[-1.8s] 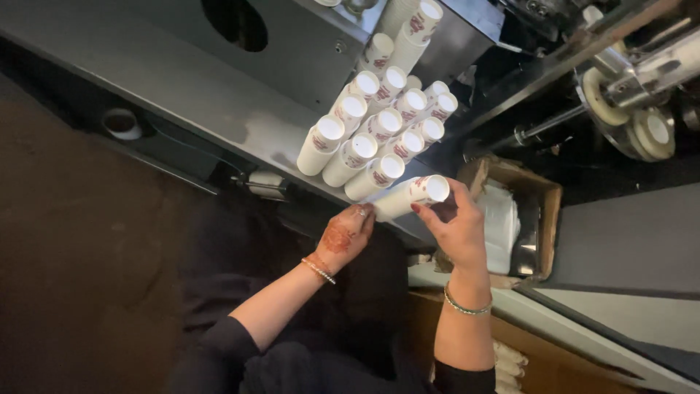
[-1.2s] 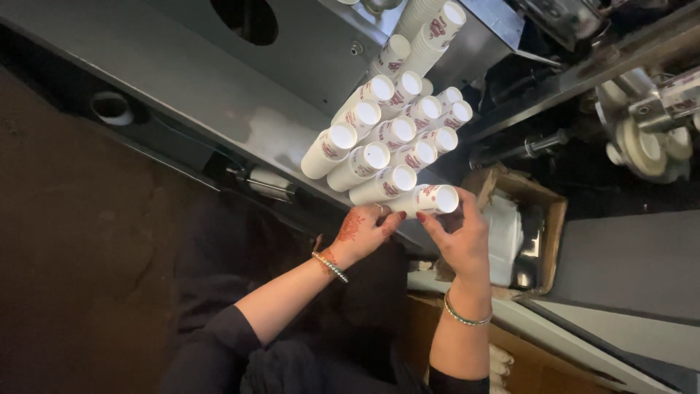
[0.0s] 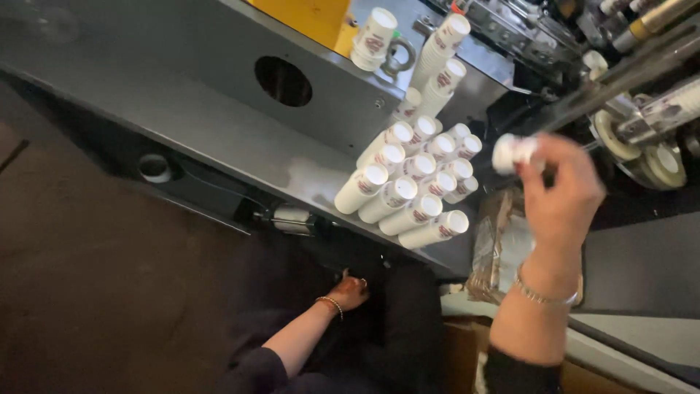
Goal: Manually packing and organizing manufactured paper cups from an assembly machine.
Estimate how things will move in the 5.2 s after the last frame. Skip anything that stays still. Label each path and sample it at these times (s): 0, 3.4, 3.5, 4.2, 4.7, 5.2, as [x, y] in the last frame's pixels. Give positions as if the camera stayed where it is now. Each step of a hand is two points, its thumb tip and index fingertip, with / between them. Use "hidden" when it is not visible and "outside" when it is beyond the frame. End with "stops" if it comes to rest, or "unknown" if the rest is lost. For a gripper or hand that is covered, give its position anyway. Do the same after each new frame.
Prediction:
short stack of paper cups: [516, 154] [477, 214] stops
left hand: [368, 293]/[364, 291] [388, 299]/[388, 292] [373, 264]/[364, 260] [292, 334]/[294, 326] [216, 289]/[234, 282] [363, 323]/[359, 316]

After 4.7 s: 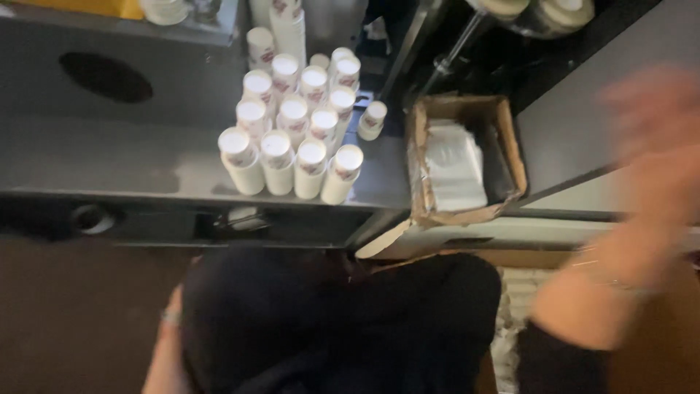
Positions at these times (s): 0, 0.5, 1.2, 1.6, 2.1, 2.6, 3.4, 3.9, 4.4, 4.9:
stack of white printed paper cups: [342, 175] [342, 175] [342, 175] [342, 175] [342, 175] [369, 206] [390, 305] [556, 281] hidden hidden
clear plastic sleeve: hidden [457, 174] [423, 257] [426, 260] [438, 282] [402, 184] [388, 302] [556, 281] hidden hidden
left hand: [178, 287]/[202, 277] [315, 276]/[314, 270] [408, 236]/[407, 234] [385, 231]/[385, 222] [392, 261]/[386, 256] [345, 216]/[348, 214] [406, 281]/[399, 261] [419, 335]/[428, 341] unknown
right hand: [556, 134]/[553, 123] [468, 183]/[469, 177] [461, 256]/[451, 257] [413, 247]/[414, 244] [386, 224]/[386, 224] [379, 194]/[382, 177] [408, 273]/[415, 257] [559, 240]/[558, 228] [443, 170]/[441, 152] [455, 166]/[456, 163]

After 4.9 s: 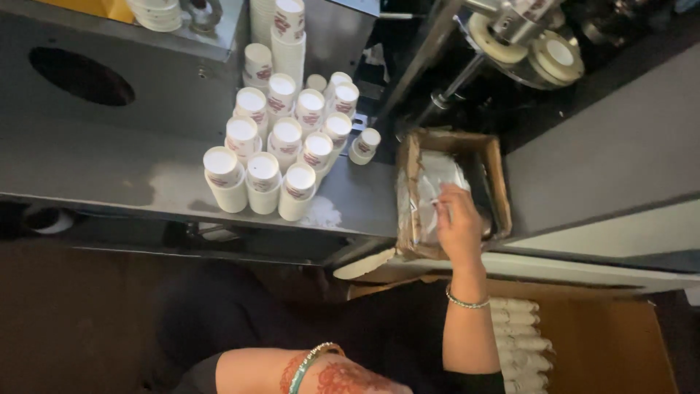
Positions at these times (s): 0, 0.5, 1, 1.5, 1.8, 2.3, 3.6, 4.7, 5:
stack of white printed paper cups: [316, 154] [316, 154] [330, 166] [344, 216] [342, 218] [342, 218] [352, 330] hidden hidden
clear plastic sleeve: [440, 192] [428, 252] [350, 312] [350, 304] [380, 288] [385, 305] [352, 327] hidden hidden
clear plastic sleeve: hidden hidden hidden hidden hidden hidden hidden [456, 194] [454, 244]
left hand: outside/[424, 373] [385, 259]/[385, 239] [340, 249]/[329, 254] [334, 248]/[330, 247] [362, 283]/[376, 269] [366, 285]/[364, 302] [339, 252]/[339, 245] [388, 263]/[383, 267] [382, 263]/[382, 265]
right hand: [440, 204]/[442, 201] [432, 266]/[431, 260] [341, 181]/[345, 170] [357, 221]/[369, 207] [383, 268]/[376, 254] [380, 285]/[381, 287] [348, 275]/[344, 273] [442, 211]/[442, 196] [466, 219]/[463, 211]

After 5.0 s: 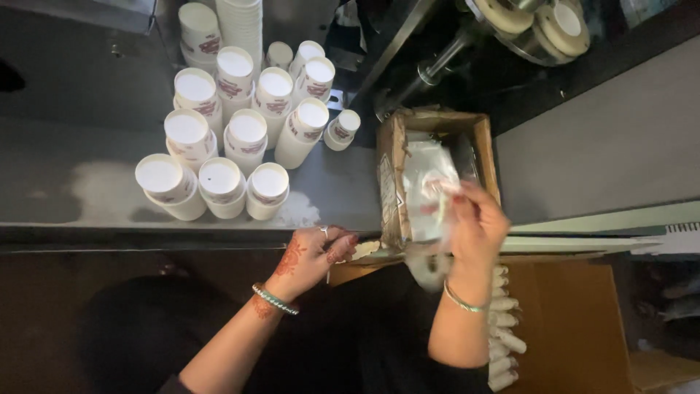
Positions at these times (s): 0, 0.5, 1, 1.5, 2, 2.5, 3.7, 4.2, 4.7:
stack of white printed paper cups: [302, 132] [302, 132] [302, 132] [304, 134] [296, 205] [296, 205] [331, 212] [351, 346] [389, 308]
clear plastic sleeve: [433, 224] [395, 288] [365, 299] [370, 316] [371, 329] [370, 337] [360, 194] [358, 330] [393, 299]
left hand: [353, 240]/[354, 240] [348, 235]/[356, 231] [353, 249]/[356, 247] [366, 278]/[355, 276] [354, 298]/[368, 283] [340, 269]/[343, 270] [300, 226]/[302, 225] [353, 262]/[359, 259] [403, 305]/[401, 283]
right hand: [448, 197]/[446, 188] [419, 254]/[417, 243] [389, 270]/[385, 263] [328, 137]/[337, 119] [372, 233]/[367, 219] [379, 270]/[373, 281] [335, 203]/[337, 183] [380, 264]/[379, 260] [427, 310]/[432, 295]

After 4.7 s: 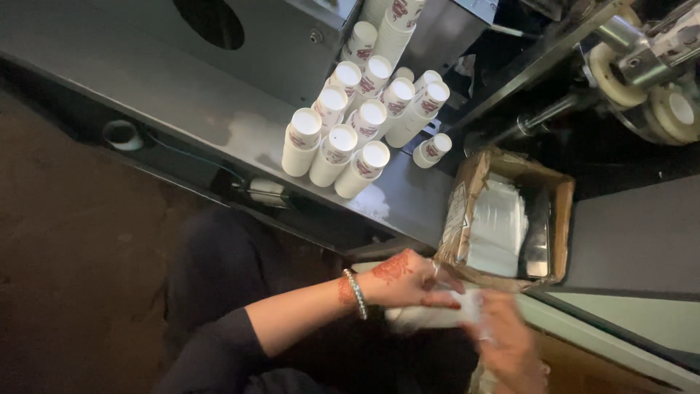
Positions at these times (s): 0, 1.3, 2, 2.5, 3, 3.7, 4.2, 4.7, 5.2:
stack of white printed paper cups: [419, 113] [419, 113] [419, 113] [419, 113] [419, 113] [392, 212] [376, 303] [422, 299] hidden
clear plastic sleeve: hidden hidden [408, 286] [432, 292] [423, 311] [442, 203] [374, 302] [420, 299] hidden
left hand: [448, 312]/[447, 295] [406, 299]/[396, 294] [382, 231]/[385, 226] [393, 253]/[404, 240] [398, 289]/[397, 282] [360, 216]/[364, 216] [386, 238]/[390, 233] [423, 297]/[427, 277] [385, 271]/[377, 271]
right hand: [465, 331]/[471, 319] [423, 205]/[433, 189] [449, 279]/[446, 278] [415, 261]/[412, 261] [398, 247]/[401, 248] [401, 211]/[402, 199] [396, 250]/[396, 245] [437, 319]/[451, 299] [471, 240]/[467, 231]

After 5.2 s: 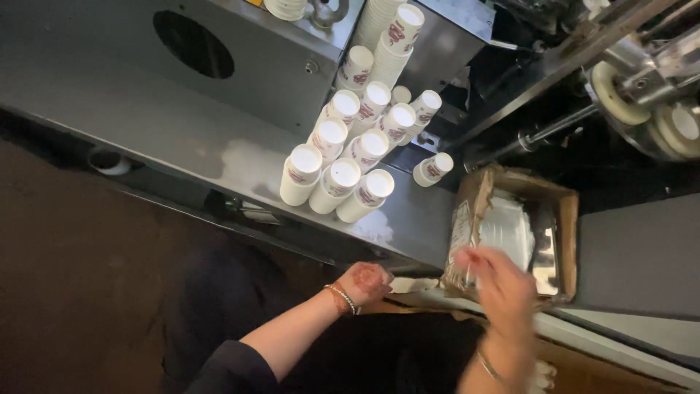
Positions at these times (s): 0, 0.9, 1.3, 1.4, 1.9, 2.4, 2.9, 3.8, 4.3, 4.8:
stack of white printed paper cups: [396, 124] [389, 186] [383, 186] [383, 188] [368, 196] [353, 184] stops
stack of white printed paper cups: [366, 196] [366, 196] [366, 196] [348, 184] [366, 155] stops
left hand: [392, 286]/[384, 286] [377, 299]/[383, 295] [362, 265]/[355, 264] [355, 249]/[350, 249] [355, 260]/[349, 259] [363, 295]/[360, 294] [380, 292]/[366, 288] [392, 298]/[398, 282] [390, 273]/[363, 290] [396, 282]/[391, 250]
right hand: [477, 256]/[472, 246] [362, 219]/[380, 201] [365, 224]/[385, 203] [370, 228]/[386, 203] [351, 231]/[358, 213] [335, 212]/[358, 193] [377, 247]/[378, 238] [354, 292]/[355, 251] [360, 276]/[376, 221] [347, 248]/[364, 214]

